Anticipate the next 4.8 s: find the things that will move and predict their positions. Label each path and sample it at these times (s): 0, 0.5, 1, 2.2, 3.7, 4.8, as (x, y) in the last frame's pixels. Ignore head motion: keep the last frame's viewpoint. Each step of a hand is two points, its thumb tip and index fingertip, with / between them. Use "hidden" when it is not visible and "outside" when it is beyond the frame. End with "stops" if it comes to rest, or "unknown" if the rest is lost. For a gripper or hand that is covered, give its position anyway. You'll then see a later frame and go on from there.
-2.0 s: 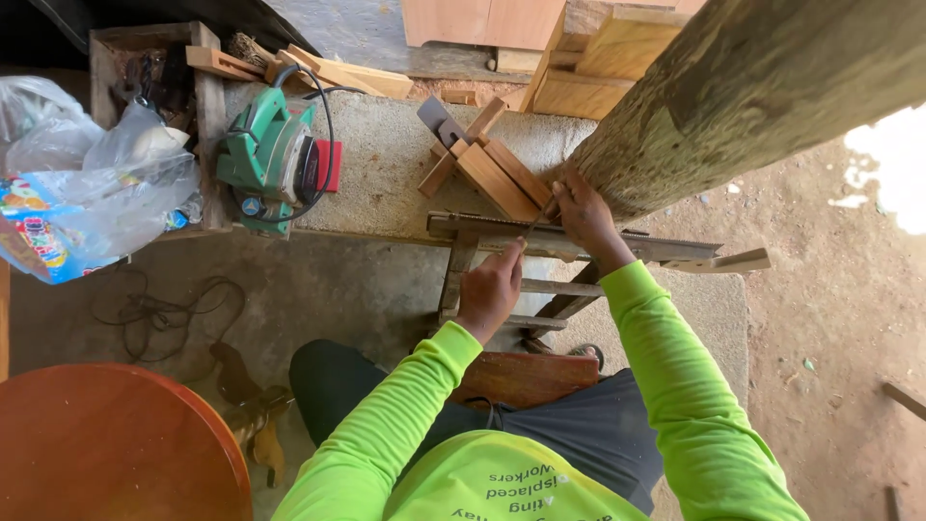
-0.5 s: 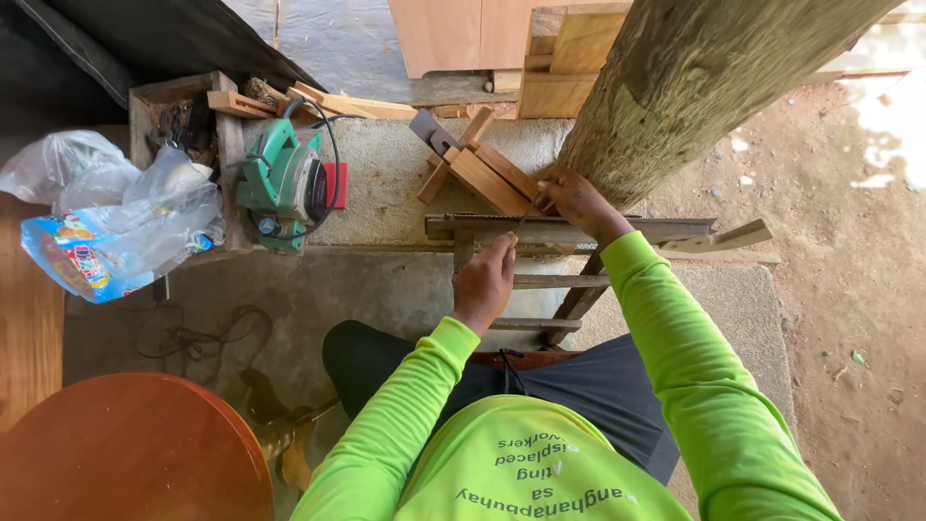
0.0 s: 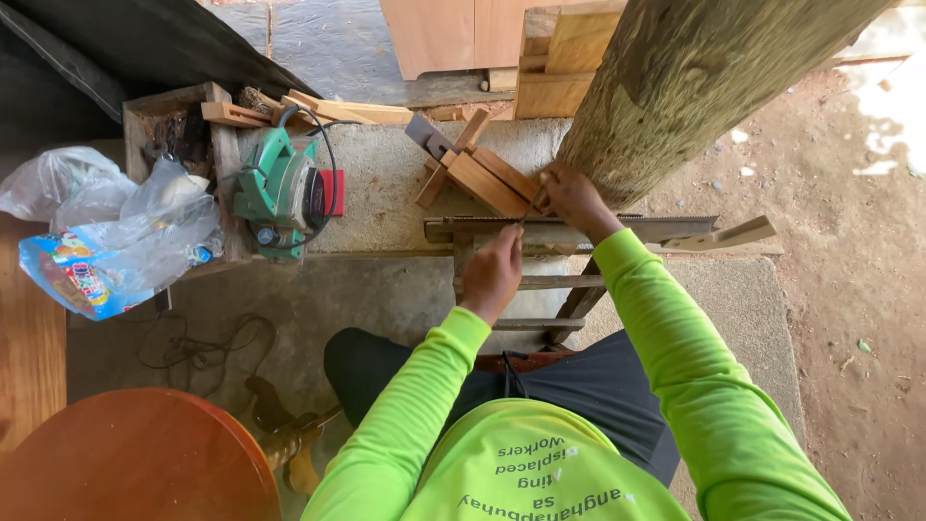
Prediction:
thin metal file with wooden handle: (525, 217) (520, 225) (516, 234) (526, 214) (522, 225) (524, 225)
left hand: (520, 241)/(519, 230) (514, 253)/(512, 239) (508, 266)/(508, 248) (519, 243)/(517, 229) (515, 254)/(513, 237) (515, 255)/(514, 236)
right hand: (542, 175)/(540, 181) (538, 184)/(536, 191) (529, 199)/(534, 206) (541, 176)/(540, 183) (539, 183)/(535, 188) (542, 183)/(542, 189)

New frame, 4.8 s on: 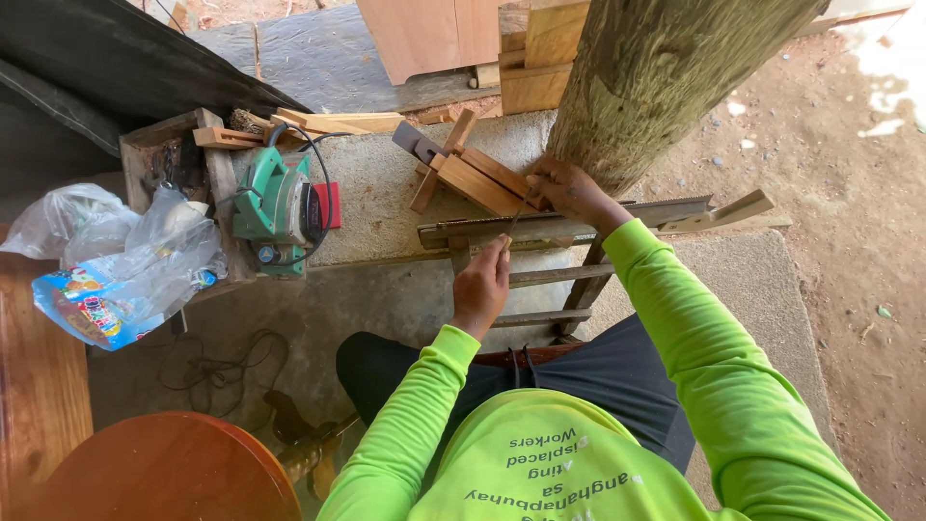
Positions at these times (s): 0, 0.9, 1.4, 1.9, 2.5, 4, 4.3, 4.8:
thin metal file with wooden handle: (514, 223) (520, 214) (514, 225) (518, 210) (513, 222) (505, 246) (519, 217) (515, 223)
left hand: (506, 254)/(504, 235) (514, 246)/(512, 229) (507, 257)/(504, 237) (513, 237)/(512, 220) (507, 256)/(505, 238) (497, 282)/(495, 265) (514, 248)/(511, 229) (510, 253)/(508, 235)
right hand: (528, 180)/(529, 185) (536, 171)/(534, 176) (526, 182)/(532, 189) (536, 163)/(536, 170) (527, 181)/(528, 185) (516, 213)/(519, 210) (533, 173)/(532, 177) (527, 180)/(526, 184)

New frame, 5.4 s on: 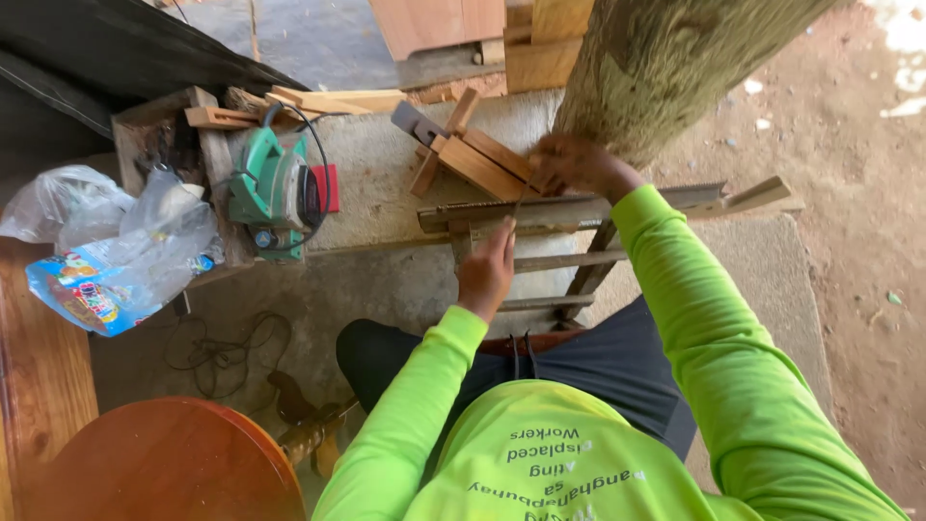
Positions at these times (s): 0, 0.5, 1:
thin metal file with wooden handle: (518, 207) (517, 207) (506, 233)
left hand: (513, 242)/(511, 221) (511, 238)/(507, 219) (500, 268)/(498, 250)
right hand: (531, 158)/(532, 166) (532, 161)/(533, 167) (519, 197)/(522, 196)

